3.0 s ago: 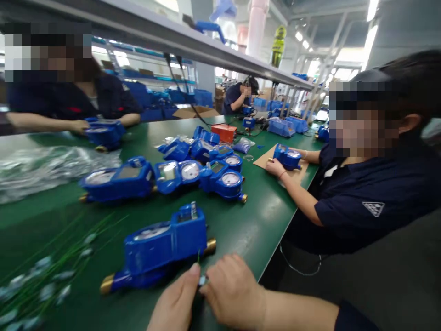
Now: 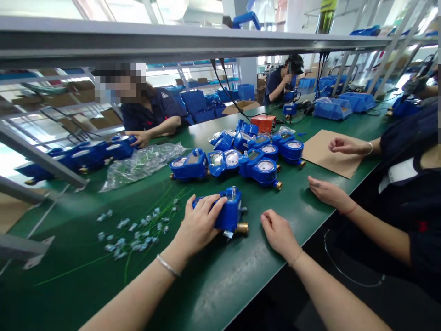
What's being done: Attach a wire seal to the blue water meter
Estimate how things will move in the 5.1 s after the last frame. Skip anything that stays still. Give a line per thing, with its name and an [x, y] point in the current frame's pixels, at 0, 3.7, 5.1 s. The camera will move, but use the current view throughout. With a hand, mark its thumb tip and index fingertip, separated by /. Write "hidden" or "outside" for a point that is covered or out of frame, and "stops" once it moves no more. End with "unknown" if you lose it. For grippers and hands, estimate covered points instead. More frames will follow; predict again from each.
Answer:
blue water meter: [219, 211] outside outside
blue water meter: [189, 166] [189, 166] [149, 221]
pale blue seal with green wire: [228, 234] hidden outside
left hand: [218, 223]/[225, 200] [157, 258]/[152, 240] [166, 236]/[152, 217]
right hand: [263, 218]/[261, 223] [183, 188]/[183, 182] [171, 195]/[174, 185]

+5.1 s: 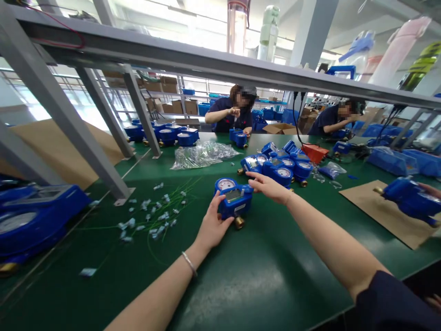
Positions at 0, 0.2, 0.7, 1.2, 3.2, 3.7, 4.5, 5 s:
blue water meter: [233, 200] [236, 205] [255, 231] [253, 234] [253, 222] [254, 217] stops
pale blue seal with green wire: hidden hidden hidden hidden hidden hidden [336, 237] [290, 240]
left hand: [232, 218]/[226, 197] [234, 222]/[225, 199] [243, 248]/[231, 206] [241, 252]/[231, 211] unknown
right hand: [247, 186]/[246, 177] [254, 193]/[247, 189] [272, 211]/[262, 212] [270, 215]/[263, 214] [274, 238]/[278, 218] [280, 273]/[284, 245] [332, 243]/[313, 242] [293, 266]/[290, 265]

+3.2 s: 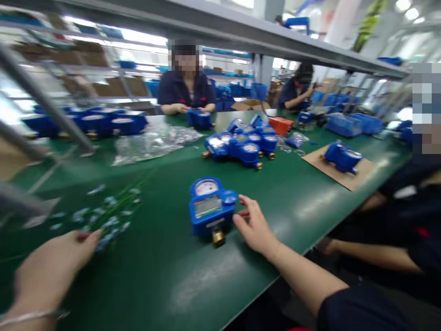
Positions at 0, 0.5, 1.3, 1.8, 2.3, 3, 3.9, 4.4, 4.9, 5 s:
blue water meter: [212, 210] [214, 205] [214, 205] [214, 205] [212, 206] [213, 206] [215, 208] [195, 209] stops
pale blue seal with green wire: hidden hidden [292, 204] [252, 218] [249, 211] [246, 203] [244, 202] [241, 209] [244, 220] [245, 223]
right hand: [237, 220]/[240, 199] [243, 252]/[245, 224] [289, 210]/[273, 213] [255, 241]/[252, 241] [249, 214]/[248, 214] [242, 216]/[244, 216] [238, 223]/[236, 222] [230, 232]/[226, 229] [243, 238]/[236, 228] [250, 236]/[242, 230]

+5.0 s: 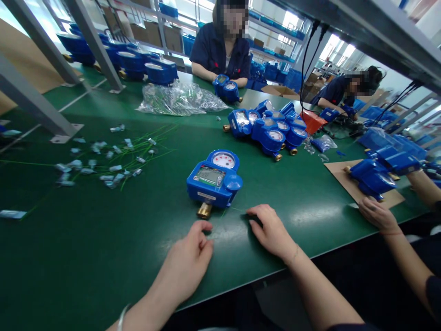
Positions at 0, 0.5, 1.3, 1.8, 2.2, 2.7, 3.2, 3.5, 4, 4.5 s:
pale blue seal with green wire: [255, 208] [256, 222] [243, 210] [226, 219] [224, 214] [222, 216] [222, 220] [218, 222] [213, 219] [211, 219]
left hand: [215, 239]/[217, 235] [229, 235]/[243, 229] [221, 224]/[226, 223] [218, 221]/[220, 227] [214, 223]/[216, 230] [212, 223]/[213, 230] [216, 226]/[214, 232] [217, 225]/[212, 215] [213, 220]/[215, 216] [210, 216]/[215, 222]
right hand: [253, 222]/[247, 214] [258, 221]/[257, 215] [250, 212]/[247, 202] [225, 227]/[224, 213] [227, 222]/[227, 207] [220, 230]/[223, 212] [215, 233]/[221, 213] [212, 235]/[228, 210] [217, 227]/[214, 221] [216, 221]/[212, 237]

